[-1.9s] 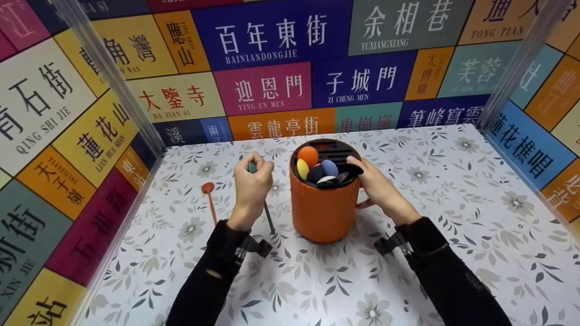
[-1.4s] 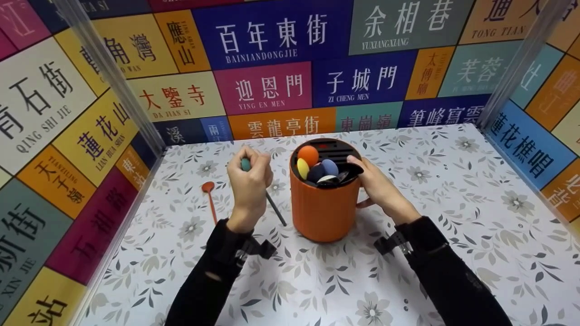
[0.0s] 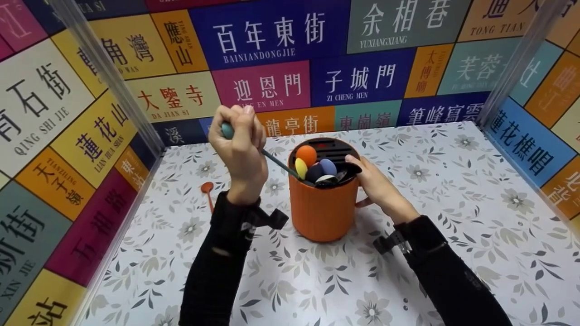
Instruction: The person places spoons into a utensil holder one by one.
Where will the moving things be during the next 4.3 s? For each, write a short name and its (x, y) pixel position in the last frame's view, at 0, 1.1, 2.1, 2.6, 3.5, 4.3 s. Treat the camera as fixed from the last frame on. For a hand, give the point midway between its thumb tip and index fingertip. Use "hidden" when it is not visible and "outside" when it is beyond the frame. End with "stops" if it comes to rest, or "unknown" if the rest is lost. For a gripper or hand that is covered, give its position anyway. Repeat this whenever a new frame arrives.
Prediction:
dark green long-handled spoon: (264, 152) (291, 147) (295, 165) stops
left hand: (252, 117) (311, 140) (307, 132) (290, 140) (240, 144) (217, 167)

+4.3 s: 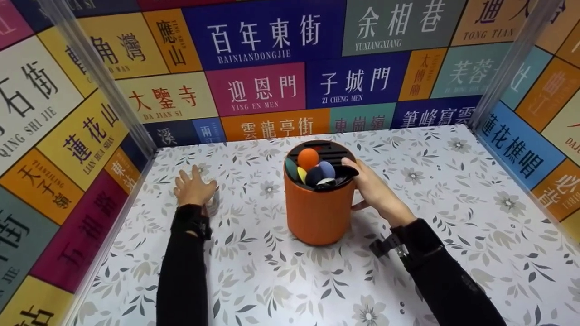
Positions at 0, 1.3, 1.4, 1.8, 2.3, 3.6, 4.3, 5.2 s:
orange long-handled spoon: hidden (180, 222) (180, 221) (181, 226) (226, 180) (226, 196) hidden (284, 159)
left hand: (211, 169) (218, 192) (220, 195) (226, 191) (238, 182) (263, 145) (266, 121) (295, 138)

